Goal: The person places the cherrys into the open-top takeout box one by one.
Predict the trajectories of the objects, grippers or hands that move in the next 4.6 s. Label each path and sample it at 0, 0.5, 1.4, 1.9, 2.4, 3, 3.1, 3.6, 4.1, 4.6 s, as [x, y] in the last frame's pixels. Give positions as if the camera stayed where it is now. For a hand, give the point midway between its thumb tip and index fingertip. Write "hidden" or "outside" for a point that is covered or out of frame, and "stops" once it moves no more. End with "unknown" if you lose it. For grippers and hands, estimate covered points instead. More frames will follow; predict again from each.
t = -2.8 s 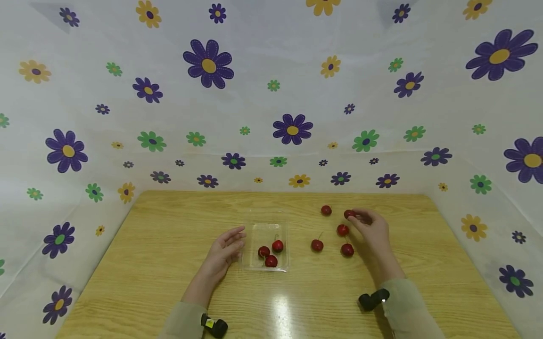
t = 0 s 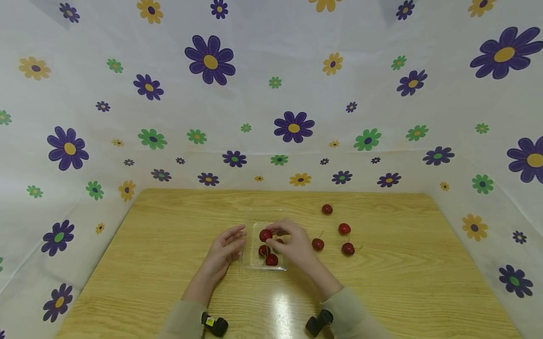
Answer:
right hand: [268, 233] [263, 240] [265, 241] [268, 235] [282, 229] [299, 227] [302, 226] [319, 223] [333, 220] [342, 225]

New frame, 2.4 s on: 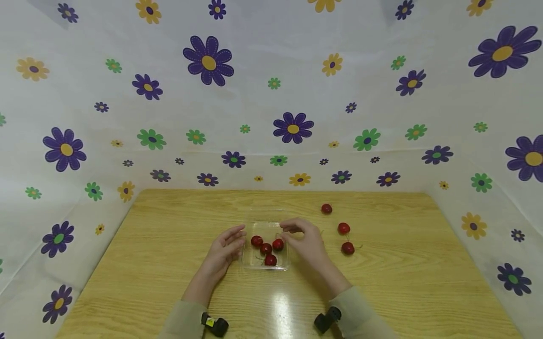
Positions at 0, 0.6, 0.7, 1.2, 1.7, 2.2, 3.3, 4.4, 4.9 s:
right hand: [282, 229] [298, 226] [301, 226] [318, 223] [332, 220] [342, 225] [349, 240] [347, 243] [342, 236]

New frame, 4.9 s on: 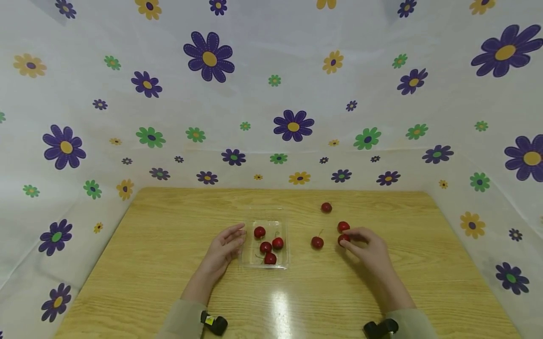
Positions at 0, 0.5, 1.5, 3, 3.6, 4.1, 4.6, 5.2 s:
red cherry: [344, 240] [331, 236] [301, 226] [265, 246] [262, 254] [258, 255] stops
right hand: [342, 235] [330, 230] [300, 223] [263, 243] [260, 250] [259, 250] [263, 244] [284, 231]

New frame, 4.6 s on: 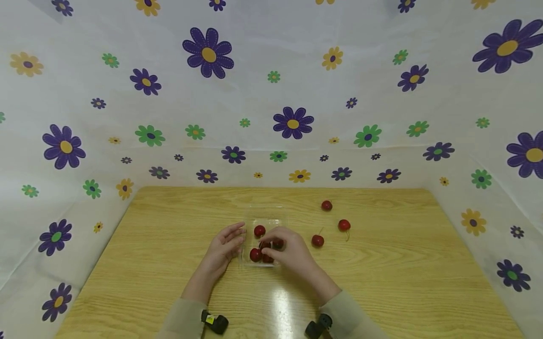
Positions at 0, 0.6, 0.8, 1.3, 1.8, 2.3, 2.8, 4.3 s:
right hand: [263, 242] [285, 230] [293, 228] [310, 225] [321, 226] [323, 231] [323, 234] [319, 238]

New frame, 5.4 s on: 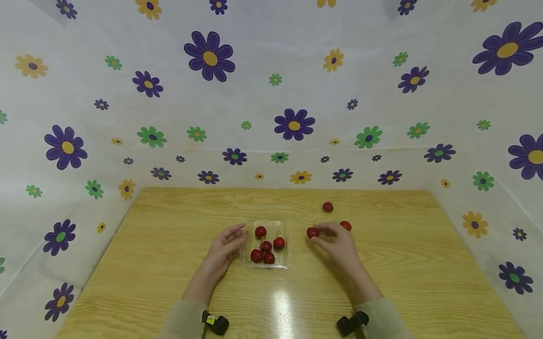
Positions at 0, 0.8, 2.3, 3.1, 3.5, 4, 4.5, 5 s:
red cherry: [312, 233] [290, 228] [267, 240] [272, 244] stops
right hand: [314, 231] [292, 226] [269, 238] [269, 237] [276, 231] [292, 223] [310, 219] [321, 217]

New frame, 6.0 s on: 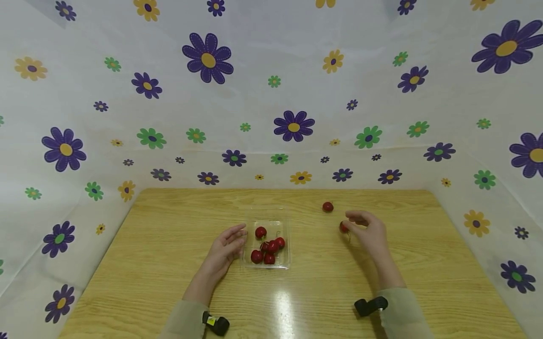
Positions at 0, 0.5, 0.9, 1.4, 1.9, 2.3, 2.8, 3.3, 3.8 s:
red cherry: [344, 227] [344, 227] [344, 227] [345, 227] [345, 226] [345, 226] [344, 225] [339, 222] [330, 220]
right hand: [345, 216] [348, 216] [349, 217] [346, 221] [344, 223] [345, 223] [344, 222] [339, 219] [330, 217]

